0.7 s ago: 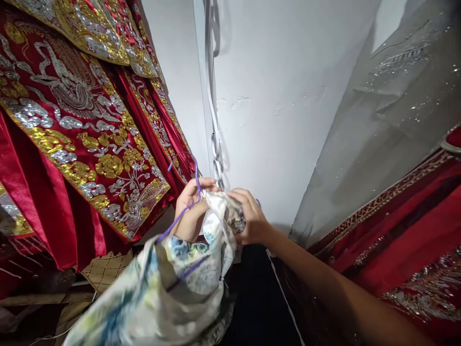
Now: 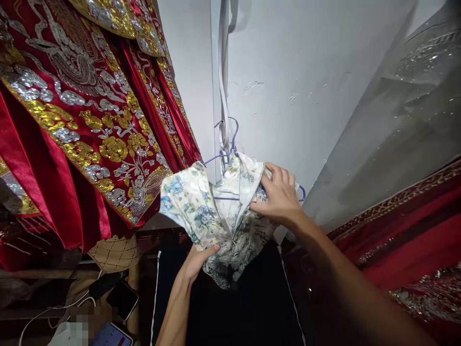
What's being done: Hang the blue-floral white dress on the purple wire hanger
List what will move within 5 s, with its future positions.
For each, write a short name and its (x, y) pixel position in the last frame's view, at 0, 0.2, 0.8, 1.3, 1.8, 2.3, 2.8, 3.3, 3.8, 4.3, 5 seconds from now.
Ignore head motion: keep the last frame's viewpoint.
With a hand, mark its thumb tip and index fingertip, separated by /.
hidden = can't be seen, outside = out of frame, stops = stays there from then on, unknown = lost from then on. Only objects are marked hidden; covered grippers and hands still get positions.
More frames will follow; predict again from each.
blue-floral white dress: (225, 219) (223, 223) (220, 217) (217, 219) (225, 210) (231, 218) (214, 204) (228, 230) (235, 267) (231, 243) (238, 240)
left hand: (217, 244)/(213, 228) (213, 245)/(206, 229) (217, 249)/(210, 240) (210, 250)/(187, 240) (232, 251)/(234, 251) (228, 199)/(227, 184) (141, 173)/(146, 174) (182, 222)/(183, 223) (228, 243)/(238, 231) (213, 242)/(208, 249) (237, 253)/(227, 227)
right hand: (253, 197)/(255, 171) (261, 202)/(271, 181) (235, 244)/(236, 259) (237, 247)/(236, 261) (239, 190)/(236, 198) (239, 180)/(233, 189) (230, 216)/(232, 229) (239, 243)/(244, 263) (228, 236)/(227, 238) (245, 204)/(241, 206) (250, 193)/(255, 201)

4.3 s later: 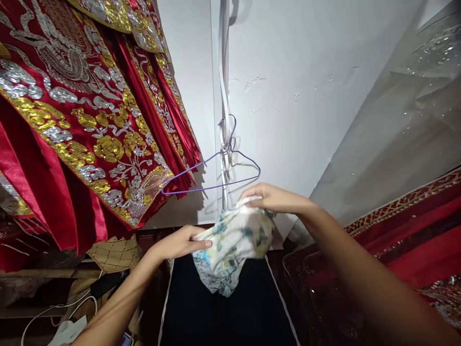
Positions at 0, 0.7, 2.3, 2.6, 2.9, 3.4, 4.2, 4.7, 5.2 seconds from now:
blue-floral white dress: (230, 244) (238, 241) (243, 223) (253, 224) (247, 220) (239, 218) (243, 282) (219, 225) (230, 213)
purple wire hanger: (222, 166) (222, 166) (236, 167) (233, 164) (234, 162) (230, 160) (218, 204) (213, 165) (222, 157)
left hand: (212, 244)/(207, 250) (237, 255)/(227, 227) (192, 169)/(199, 169) (193, 159)/(188, 167) (200, 162)/(186, 177) (198, 163)/(200, 166) (232, 189)/(222, 210) (186, 155)/(197, 146) (189, 159)/(195, 150)
right hand: (246, 204)/(241, 207) (251, 193)/(256, 201) (297, 184)/(299, 174) (296, 166)/(303, 178) (272, 140)/(276, 162) (280, 161)/(269, 181) (229, 200)/(218, 193) (227, 149)/(229, 154) (237, 137)/(240, 143)

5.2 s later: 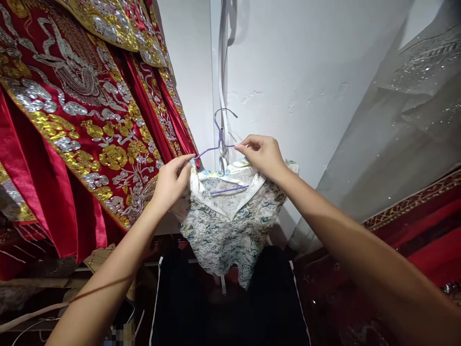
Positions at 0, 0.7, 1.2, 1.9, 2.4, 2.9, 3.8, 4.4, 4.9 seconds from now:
blue-floral white dress: (229, 221) (222, 229) (225, 230) (224, 214) (224, 215) (224, 213) (220, 214) (234, 218) (239, 258)
purple wire hanger: (222, 165) (214, 164) (220, 175) stops
left hand: (190, 167)/(196, 159) (188, 163)/(190, 159) (203, 198)/(192, 181) (214, 219)/(215, 223) (216, 229)/(217, 227) (234, 247)/(235, 251) (184, 169)/(187, 171) (203, 224)/(202, 226) (247, 253)/(252, 257)
right hand: (235, 147)/(239, 152) (228, 147)/(237, 153) (237, 184)/(233, 166) (224, 228)/(226, 240) (222, 225)/(228, 235) (233, 209)/(231, 218) (227, 200)/(227, 210) (245, 233)/(245, 249) (246, 223)/(227, 234)

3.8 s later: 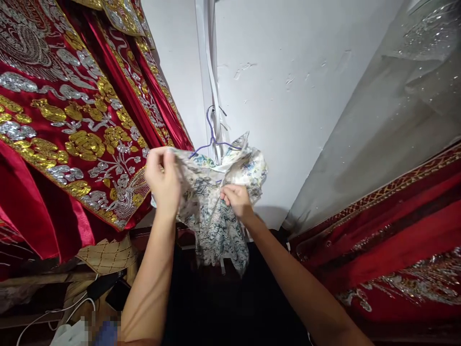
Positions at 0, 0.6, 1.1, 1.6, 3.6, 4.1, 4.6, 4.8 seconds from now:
blue-floral white dress: (215, 202) (229, 205) (234, 244) (229, 239) hidden (222, 198) (227, 203) (205, 264)
purple wire hanger: (215, 156) (215, 156) (215, 156) (215, 156) (220, 147) (202, 124) (188, 136) (193, 168)
left hand: (172, 155)/(176, 158) (198, 213)/(197, 215) (243, 240)/(248, 243) (215, 223)/(211, 233) (210, 138)/(212, 141) (199, 112)/(192, 130) (185, 107)/(182, 126) (199, 104)/(198, 143)
right hand: (222, 187)/(222, 197) (241, 219)/(241, 234) (241, 210)/(222, 222) (230, 202)/(223, 199) unknown

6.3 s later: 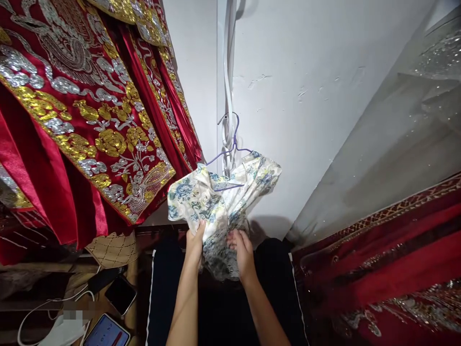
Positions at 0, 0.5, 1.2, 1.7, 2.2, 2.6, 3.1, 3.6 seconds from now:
blue-floral white dress: (222, 211) (217, 215) (232, 204) (233, 207) (231, 218) (227, 254) (221, 269) (215, 239)
left hand: (206, 218)/(204, 215) (184, 230)/(175, 228) (234, 238)/(237, 241) (234, 157)/(236, 160) (179, 220)/(179, 227) (213, 226)/(216, 228) (215, 227)/(219, 222) (192, 242)/(187, 257)
right hand: (234, 226)/(231, 230) (227, 236)/(228, 248) (240, 163)/(236, 170) (243, 186)/(240, 194) (249, 227)/(247, 238) (235, 228)/(228, 238) (213, 269)/(208, 231) (241, 179)/(236, 178)

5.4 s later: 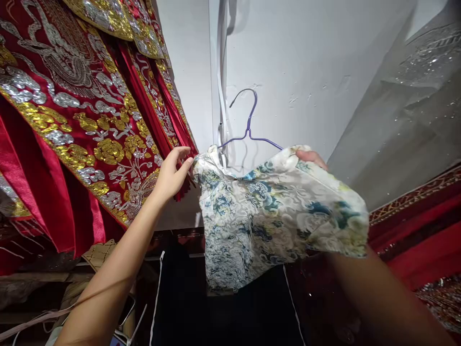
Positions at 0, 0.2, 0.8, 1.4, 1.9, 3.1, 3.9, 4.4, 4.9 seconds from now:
blue-floral white dress: (263, 213) (258, 249) (183, 277) (236, 213) (223, 216) (222, 210) (221, 211) (221, 211) (222, 217)
purple wire hanger: (247, 152) (230, 181) (202, 201) (227, 163) (226, 168) (221, 160) stops
left hand: (193, 160)/(193, 150) (210, 165)/(215, 168) (200, 176)/(201, 186) (222, 133)/(217, 143) (217, 169)/(219, 149) (226, 244)/(227, 243) (233, 245)/(235, 240) (211, 172)/(216, 171) (176, 224)/(174, 220)
right hand: (263, 178)/(256, 177) (256, 209)/(245, 215) (243, 184)/(244, 189) (300, 149)/(308, 147) (232, 211)/(233, 220) (226, 241)/(227, 255) (227, 176)/(226, 185) (224, 195)/(223, 203) (215, 250)/(215, 262)

